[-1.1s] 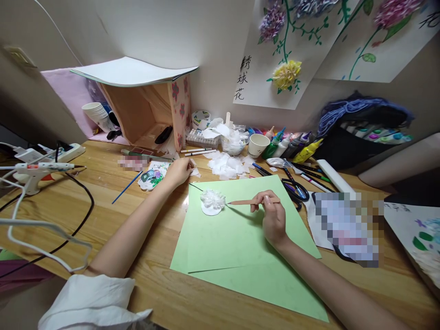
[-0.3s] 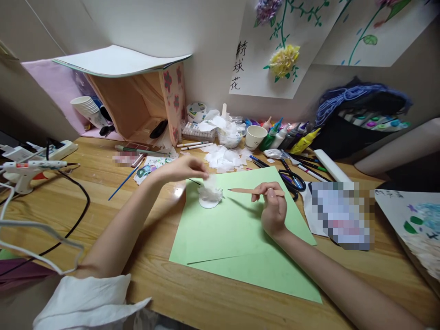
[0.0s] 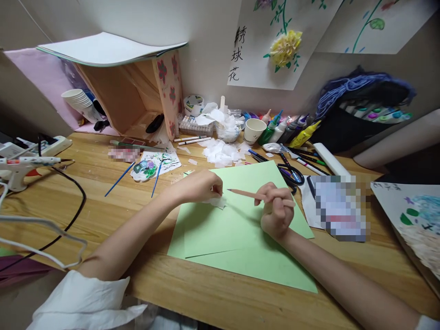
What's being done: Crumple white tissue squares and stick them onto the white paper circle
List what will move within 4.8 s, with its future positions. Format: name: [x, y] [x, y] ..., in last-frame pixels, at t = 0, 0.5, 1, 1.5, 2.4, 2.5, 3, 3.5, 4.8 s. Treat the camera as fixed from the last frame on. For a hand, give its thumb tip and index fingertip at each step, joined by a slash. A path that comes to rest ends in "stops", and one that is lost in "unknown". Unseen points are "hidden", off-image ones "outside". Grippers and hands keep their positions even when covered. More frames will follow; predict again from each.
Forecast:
wooden craft stick: [256, 196] [235, 203] [236, 198] [238, 193] [231, 189] [234, 191] [232, 192] [235, 191] [231, 185]
white tissue square: [217, 202] [211, 198] [214, 191] hidden hidden hidden hidden hidden hidden
left hand: [216, 194]/[220, 198] [216, 191]/[217, 194] [184, 180]/[187, 179] stops
right hand: [274, 196]/[265, 202] [244, 207]/[238, 210] [245, 199]/[237, 205] [249, 189]/[239, 197] [235, 184]/[229, 193] [243, 185]/[235, 196] [240, 186]/[233, 196] [246, 185]/[237, 196] [238, 177]/[234, 186]

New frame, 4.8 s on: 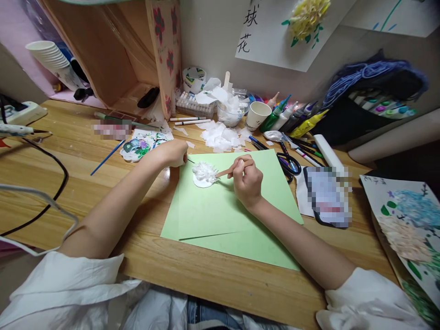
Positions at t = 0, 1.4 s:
right hand: [239, 162]/[233, 171] [240, 173]/[232, 182]

